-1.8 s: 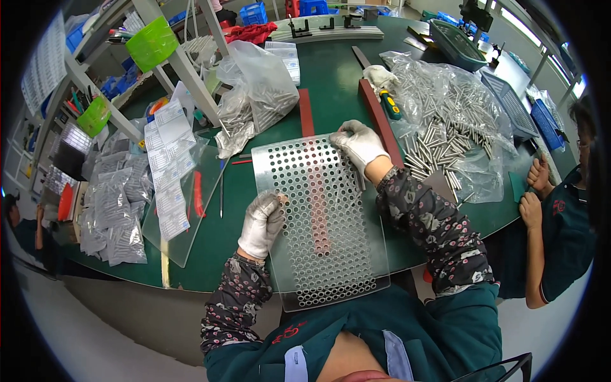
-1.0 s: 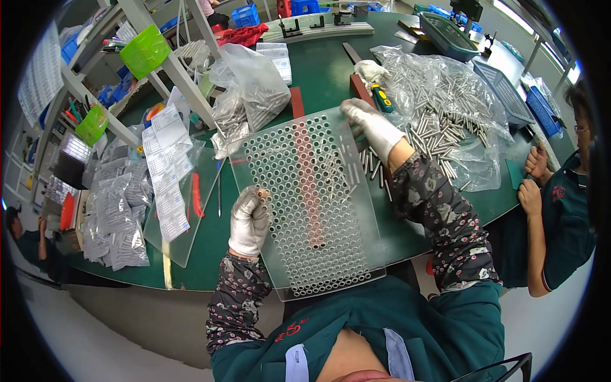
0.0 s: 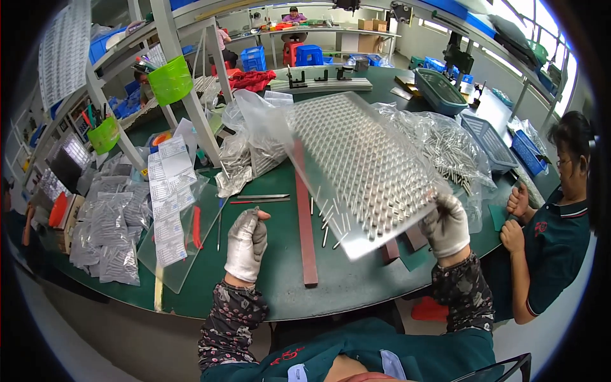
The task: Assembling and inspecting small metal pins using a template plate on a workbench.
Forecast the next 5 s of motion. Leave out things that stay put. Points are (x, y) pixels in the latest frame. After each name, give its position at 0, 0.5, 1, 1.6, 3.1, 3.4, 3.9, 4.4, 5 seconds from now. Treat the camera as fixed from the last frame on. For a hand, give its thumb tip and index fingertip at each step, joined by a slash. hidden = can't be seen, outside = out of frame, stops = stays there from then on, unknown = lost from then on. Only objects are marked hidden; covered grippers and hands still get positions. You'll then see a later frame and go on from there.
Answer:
clear perforated template plate: (363, 167) (324, 115) stops
bunch of small metal pins: (332, 218) (332, 218) (332, 218) (332, 218) (297, 214) (300, 223) (307, 228) (290, 225) (301, 221)
left hand: (250, 213)/(264, 219) (268, 235)/(277, 242) (268, 237)/(271, 236) (261, 218)/(263, 216) (300, 201)/(308, 194) (295, 208)/(310, 204) (292, 205)/(311, 204) (288, 204)/(299, 204) (293, 203)/(305, 206)
right hand: (441, 196)/(434, 196) (359, 111)/(353, 114) (362, 151)/(360, 153) (395, 254)/(392, 243) (366, 225)/(367, 222) (368, 226)/(370, 223) (319, 222)/(307, 214) (340, 233)/(338, 228) (314, 212)/(308, 204)

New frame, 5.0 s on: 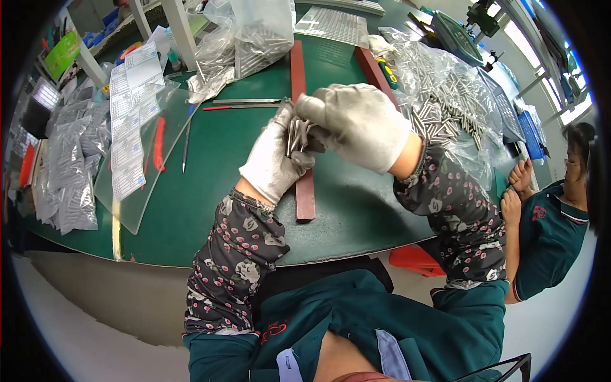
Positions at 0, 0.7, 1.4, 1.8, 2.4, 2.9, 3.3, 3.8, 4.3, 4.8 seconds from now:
right hand: (327, 120)/(320, 108) (365, 121)/(366, 120) (356, 147)/(360, 143) (339, 123)/(344, 130) (367, 121)/(382, 120) (373, 141)/(377, 141) (320, 123)/(331, 133) (312, 134)/(329, 137) (335, 128)/(324, 111) (367, 106)/(358, 102)

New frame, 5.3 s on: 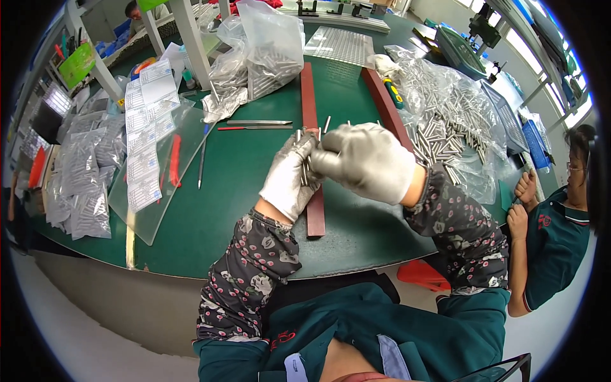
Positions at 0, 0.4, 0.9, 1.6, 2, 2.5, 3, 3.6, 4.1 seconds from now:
bunch of small metal pins: (306, 166) (311, 163) (312, 155) (307, 157) (311, 157) (316, 162) (317, 146) (317, 165) (313, 167)
left hand: (305, 138)/(316, 131) (311, 133)/(321, 129) (306, 133)/(322, 129) (304, 133)/(315, 130) (309, 134)/(320, 131) (311, 135)/(321, 131) (343, 149)/(341, 138) (327, 152)/(327, 140) (312, 147)/(319, 138)
right hand: (332, 172)/(322, 158) (328, 134)/(332, 129) (361, 130)/(379, 136) (359, 136)/(365, 131) (360, 140)/(365, 136) (322, 145)/(327, 137) (326, 136)/(320, 130) (313, 148)/(303, 144) (324, 148)/(313, 139)

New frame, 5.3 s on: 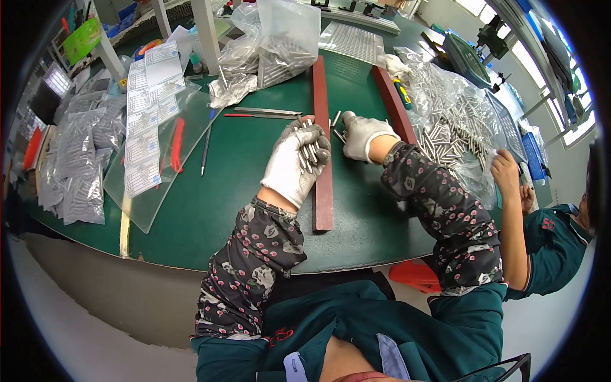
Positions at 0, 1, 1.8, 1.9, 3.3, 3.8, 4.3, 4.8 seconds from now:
bunch of small metal pins: (308, 153) (315, 142) (311, 155) (310, 155) (314, 151) (315, 153) (303, 151) (301, 150)
left hand: (310, 132)/(311, 117) (312, 129)/(307, 122) (315, 129)/(309, 122) (314, 129)/(308, 122) (298, 119)/(313, 119) (315, 127)/(316, 124) (308, 131)/(301, 121) (303, 132)/(302, 125)
right hand: (354, 142)/(353, 128) (348, 108)/(351, 110) (382, 140)/(382, 138) (384, 135)/(385, 133) (311, 134)/(313, 123) (323, 117)/(319, 113) (352, 124)/(338, 115) (353, 141)/(351, 137)

